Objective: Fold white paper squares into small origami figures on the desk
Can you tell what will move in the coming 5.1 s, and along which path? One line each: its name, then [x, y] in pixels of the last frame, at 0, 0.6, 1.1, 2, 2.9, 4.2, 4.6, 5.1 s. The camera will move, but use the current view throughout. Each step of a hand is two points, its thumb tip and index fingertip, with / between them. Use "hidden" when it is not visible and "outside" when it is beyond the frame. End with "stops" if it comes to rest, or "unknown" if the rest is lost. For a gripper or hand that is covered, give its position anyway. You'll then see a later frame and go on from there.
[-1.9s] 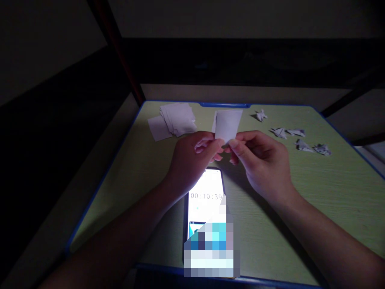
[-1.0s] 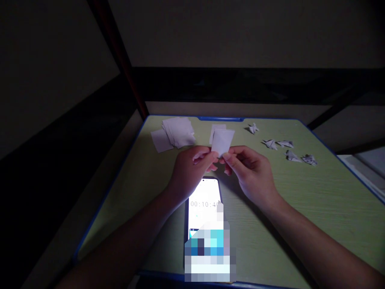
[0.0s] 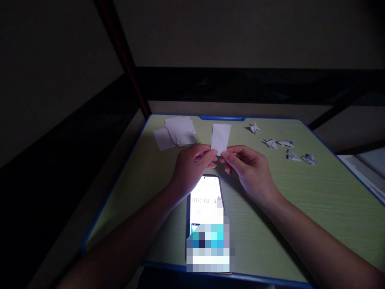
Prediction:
creased white paper sheet: [221, 139] [225, 138] [226, 136] [224, 138] [222, 141] [212, 143] [212, 146] [212, 151]
left hand: [216, 152]/[218, 158] [219, 153]/[219, 156] [220, 151]/[220, 156] [217, 152]/[217, 156] [212, 155]/[212, 159] [207, 150]/[207, 156] stops
right hand: [220, 155]/[222, 154] [224, 153]/[227, 154] [224, 155]/[230, 156] [222, 153]/[228, 155] [219, 156]/[225, 155] [211, 147]/[216, 152] [212, 146]/[217, 156] [213, 149]/[219, 160]

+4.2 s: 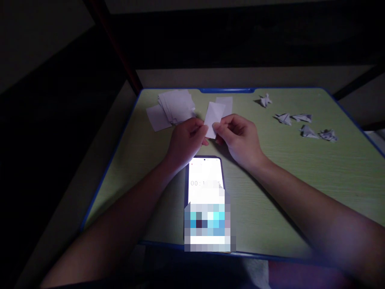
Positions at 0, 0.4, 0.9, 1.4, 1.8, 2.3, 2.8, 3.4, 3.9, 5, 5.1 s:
creased white paper sheet: [214, 120] [213, 124] [213, 129] [211, 132] [210, 132] [208, 137] [206, 139] [204, 142] [206, 137] [212, 119] [214, 124]
right hand: [211, 124]/[218, 130] [212, 123]/[219, 134] [214, 127]/[220, 139] [212, 125]/[221, 142] [210, 126]/[218, 144] [210, 125]/[218, 145] [211, 123]/[218, 142] [205, 131]/[214, 145] [210, 125]/[218, 142] [226, 110]/[224, 124] [232, 106]/[222, 120]

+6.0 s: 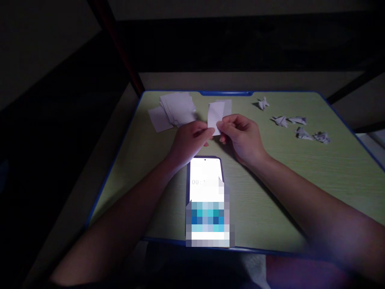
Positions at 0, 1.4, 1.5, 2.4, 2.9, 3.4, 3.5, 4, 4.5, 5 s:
creased white paper sheet: [215, 118] [212, 131] [212, 131] [216, 126] [214, 125] [213, 125] [213, 127] stops
left hand: [212, 130]/[210, 137] [212, 129]/[213, 133] [213, 129]/[213, 135] [213, 127]/[213, 129] [210, 129]/[211, 125] [205, 119]/[205, 130] [206, 119]/[205, 131] [208, 125]/[208, 130] [208, 130]/[209, 130] [207, 130]/[208, 128]
right hand: [216, 125]/[221, 126] [216, 120]/[220, 140] [216, 120]/[219, 140] [217, 120]/[222, 128] [212, 126]/[219, 127] [212, 126]/[218, 131] [212, 126]/[218, 132] [218, 120]/[220, 134] [216, 128]/[218, 121] [215, 129]/[222, 118]

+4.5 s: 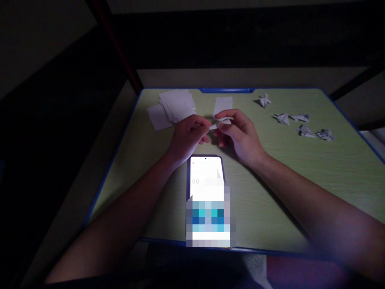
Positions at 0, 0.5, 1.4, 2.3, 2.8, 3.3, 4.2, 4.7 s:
creased white paper sheet: [214, 125] [212, 126] [207, 125] [198, 119] [205, 124] [203, 127] [211, 138] [220, 136]
left hand: [208, 127]/[210, 126] [207, 127]/[208, 125] [205, 119]/[200, 119] [179, 106]/[184, 112] [194, 109]/[195, 119] [192, 110]/[192, 116] [200, 114]/[194, 130] [201, 116]/[203, 126]
right hand: [217, 124]/[219, 118] [215, 126]/[223, 114] [213, 133]/[220, 114] [221, 136]/[223, 114] [215, 126]/[218, 130] [211, 136]/[214, 130] [213, 130]/[219, 131] [220, 123]/[223, 122]

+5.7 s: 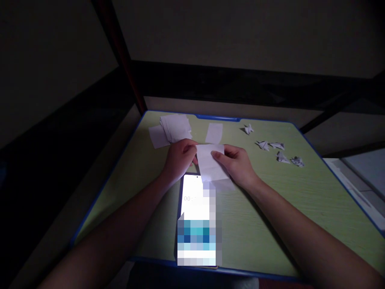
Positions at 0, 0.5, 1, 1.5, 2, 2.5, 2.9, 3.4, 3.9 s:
left hand: [195, 149]/[200, 149] [195, 150]/[201, 149] [195, 149]/[199, 150] [194, 149]/[197, 151] [196, 149]/[199, 152] [207, 150]/[205, 158] [208, 153]/[207, 160] [209, 153]/[203, 164] [208, 151]/[207, 160]
right hand: [211, 153]/[212, 157] [213, 152]/[212, 157] [213, 153]/[213, 155] [212, 161]/[206, 149] [210, 162]/[204, 151] [208, 161]/[209, 154] [207, 161]/[208, 159] [205, 164]/[212, 162] [207, 161]/[212, 166]

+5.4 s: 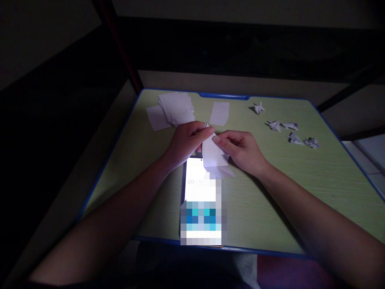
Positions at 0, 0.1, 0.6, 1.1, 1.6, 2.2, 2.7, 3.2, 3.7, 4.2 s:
creased white paper sheet: [215, 153] [215, 154] [215, 154] [215, 155] [216, 153] [222, 138] [218, 144] [219, 153] [221, 153] [222, 156]
left hand: [215, 130]/[207, 143] [215, 131]/[208, 143] [213, 130]/[208, 143] [211, 129]/[211, 139] [214, 128]/[209, 141] [217, 143]/[215, 147] [218, 142]/[213, 150] [221, 146]/[214, 155] [222, 148]/[215, 158] [223, 150]/[211, 161]
right hand: [212, 142]/[214, 149] [212, 141]/[213, 148] [212, 142]/[213, 149] [211, 143]/[215, 148] [212, 142]/[216, 146] [228, 125]/[230, 132] [230, 124]/[228, 126] [233, 123]/[234, 124] [235, 121]/[238, 124] [237, 123]/[247, 129]

